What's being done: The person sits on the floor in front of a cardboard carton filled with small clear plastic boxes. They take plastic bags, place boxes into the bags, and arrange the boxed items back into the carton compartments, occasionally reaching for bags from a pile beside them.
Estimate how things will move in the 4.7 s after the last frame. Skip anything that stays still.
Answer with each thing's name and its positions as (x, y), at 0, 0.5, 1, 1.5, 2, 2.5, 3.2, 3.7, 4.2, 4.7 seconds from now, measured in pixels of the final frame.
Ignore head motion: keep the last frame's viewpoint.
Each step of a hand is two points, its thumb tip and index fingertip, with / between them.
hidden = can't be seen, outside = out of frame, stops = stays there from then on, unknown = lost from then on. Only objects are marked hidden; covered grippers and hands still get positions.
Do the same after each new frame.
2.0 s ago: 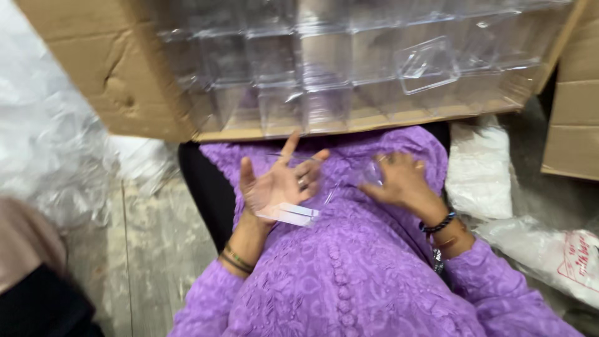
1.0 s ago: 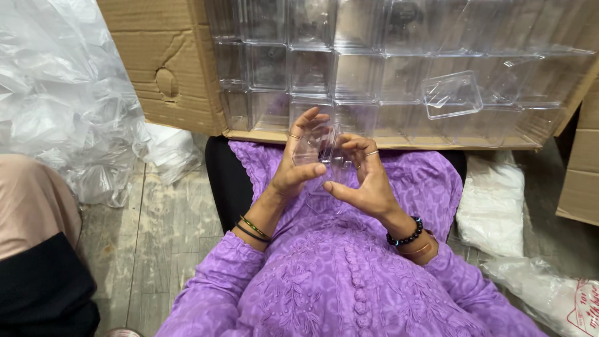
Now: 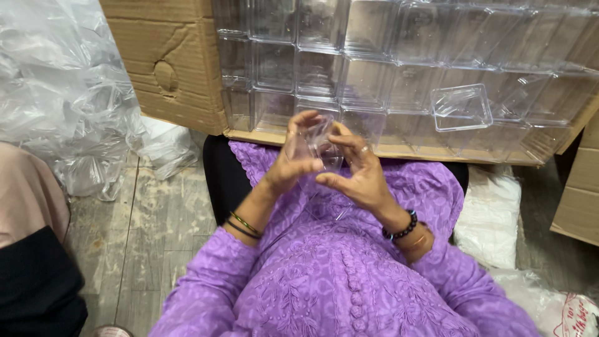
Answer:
clear plastic box: (316, 142) (305, 108) (320, 83) (318, 72) stops
clear plastic box: hidden hidden hidden (311, 124) (311, 124) (313, 130) (298, 114) (303, 112) (304, 117) (306, 119)
clear plastic lid: (328, 142) (310, 105) hidden hidden hidden hidden hidden hidden hidden hidden
clear plastic lid: hidden hidden hidden hidden hidden (411, 202) (319, 120) (321, 116) (317, 120) (319, 121)
left hand: (316, 162)/(315, 111) (302, 113)/(289, 81) (289, 87)/(274, 62) (310, 86)/(292, 57) (276, 94)/(262, 74) (297, 132)/(287, 140) (296, 133)/(276, 73) (291, 134)/(294, 76) (305, 154)/(304, 95) (309, 158)/(308, 99)
right hand: (320, 180)/(329, 136) (303, 140)/(316, 92) (309, 112)/(302, 72) (362, 154)/(372, 136) (327, 199)/(337, 172) (397, 213)/(424, 188) (303, 154)/(319, 99) (310, 147)/(331, 89) (311, 161)/(330, 103) (314, 163)/(332, 109)

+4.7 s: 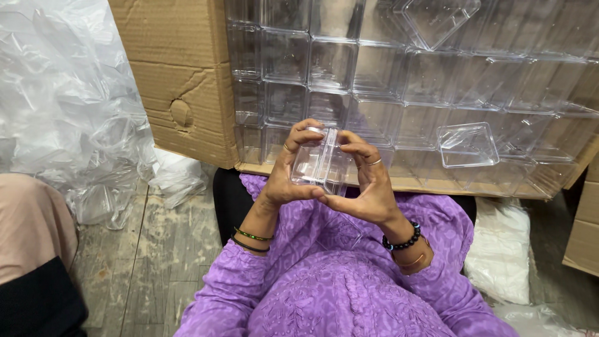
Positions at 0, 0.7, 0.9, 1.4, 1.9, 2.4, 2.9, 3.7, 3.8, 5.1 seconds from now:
clear plastic box: (318, 159) (320, 190) (315, 168) (308, 170) (312, 167) (329, 114) stops
clear plastic lid: (329, 159) (309, 188) (321, 163) (316, 166) (317, 164) hidden hidden hidden hidden hidden
left hand: (319, 195)/(319, 138) (299, 158)/(332, 161) (323, 189)/(303, 134) (306, 148)/(312, 142) (323, 185)/(305, 140) (310, 154)/(277, 126) (324, 145)/(302, 118) (317, 145)/(296, 119) (317, 146)/(295, 119) (296, 146)/(279, 120)
right hand: (324, 199)/(343, 148) (326, 218)/(322, 170) (324, 197)/(328, 154) (322, 208)/(320, 151) (324, 195)/(323, 150) (317, 139)/(307, 100) (317, 132)/(305, 110) (339, 198)/(344, 166) (395, 220)/(401, 206) (496, 245)/(510, 241)

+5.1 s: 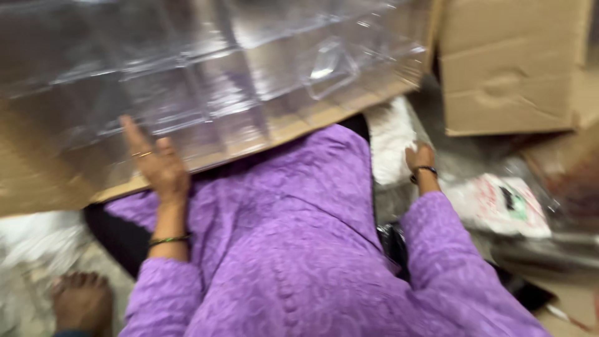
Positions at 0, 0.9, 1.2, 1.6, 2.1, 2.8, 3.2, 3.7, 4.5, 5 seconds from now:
packet of white plastic bags: (391, 140) (420, 136) (439, 140) (367, 187) (327, 202) (324, 192) (341, 196) (339, 188) (343, 187) (342, 178)
left hand: (165, 140)/(128, 119) (152, 144)/(116, 124) (148, 186)/(134, 169) (260, 157)/(299, 167) (269, 172)/(272, 166) (261, 196)/(267, 177) (284, 191)/(285, 178) (291, 205)/(283, 183) (294, 188)/(293, 182) (285, 160)/(288, 173)
right hand: (403, 142)/(412, 133) (365, 130)/(368, 117) (436, 129)/(436, 122) (355, 220)/(349, 210) (371, 158)/(377, 151) (380, 193)/(380, 189) (355, 191)/(360, 173) (315, 199)/(316, 191) (302, 197)/(306, 192) (300, 189)/(301, 183)

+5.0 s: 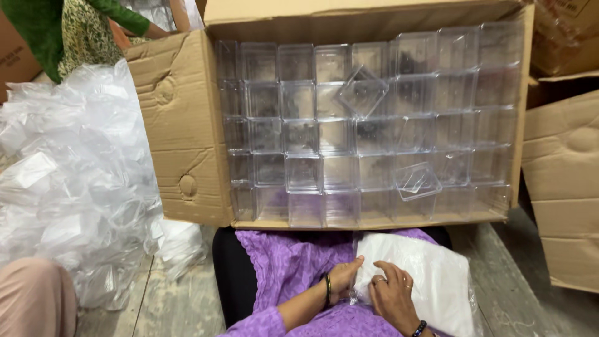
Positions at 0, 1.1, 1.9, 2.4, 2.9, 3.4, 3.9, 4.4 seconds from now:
packet of white plastic bags: (416, 279) (406, 267) stops
bunch of thin white bags: hidden (373, 195) (373, 221) (399, 234) (358, 242) (316, 196) (308, 220) (338, 228)
left hand: (361, 258)/(361, 273) (353, 268)/(358, 237) (276, 230)/(281, 230) outside (313, 265)/(289, 210) (306, 210)/(312, 215) (300, 195)/(303, 190) (201, 184)/(218, 196)
right hand: (371, 286)/(373, 280) (417, 174)/(408, 173) (413, 206)/(413, 206) (435, 220)/(437, 220) (393, 220)/(380, 216) (332, 219)/(327, 200) (312, 244)/(303, 239) (360, 248)/(349, 258)

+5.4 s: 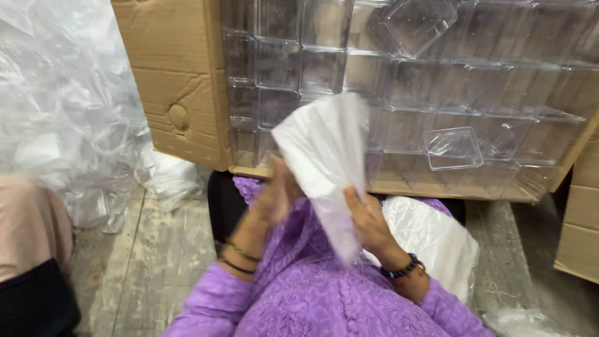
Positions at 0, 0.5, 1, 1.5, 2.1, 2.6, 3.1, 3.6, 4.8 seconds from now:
bunch of thin white bags: (328, 164) (316, 186) (318, 162) (327, 178) (319, 181) (321, 193) (317, 202) (313, 206) (284, 152)
left hand: (273, 158)/(301, 150) (289, 117)/(298, 128) (288, 184)/(323, 174) (321, 154)/(326, 146) (312, 160)/(317, 164) (310, 174)/(308, 170) (321, 186)/(320, 179) (318, 188)/(309, 182) (297, 107)/(307, 116)
right hand: (349, 191)/(333, 198) (331, 199)/(317, 195) (349, 185)/(334, 196) (332, 186)/(338, 168) (334, 171)/(336, 156) (350, 173)/(348, 170) (349, 177)/(345, 175) (344, 176)/(336, 181) (345, 107)/(344, 106)

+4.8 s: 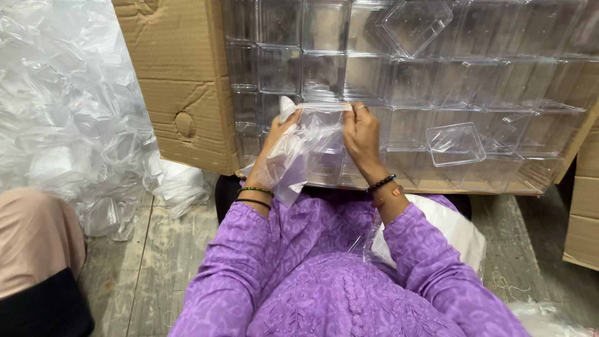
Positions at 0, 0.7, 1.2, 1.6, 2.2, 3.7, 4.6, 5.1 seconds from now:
clear plastic box: (323, 124) (314, 129) (294, 123) (288, 136) (276, 149) (315, 253) (303, 283) (313, 295)
bunch of thin white bags: (288, 154) (293, 170) (283, 171) (289, 195) (274, 192) (209, 255) (302, 244) (304, 247)
left hand: (300, 111)/(309, 119) (298, 135)/(308, 141) (274, 127)/(279, 125) (274, 128)/(275, 123) (277, 141)/(272, 125) (244, 252)/(241, 235) (326, 245)/(320, 181) (329, 255)/(322, 185)
right hand: (347, 108)/(346, 107) (329, 119)/(322, 118) (307, 118)/(316, 101) (286, 141)/(298, 97) (289, 168)/(301, 115) (330, 262)/(314, 223) (339, 251)/(351, 195) (341, 262)/(353, 202)

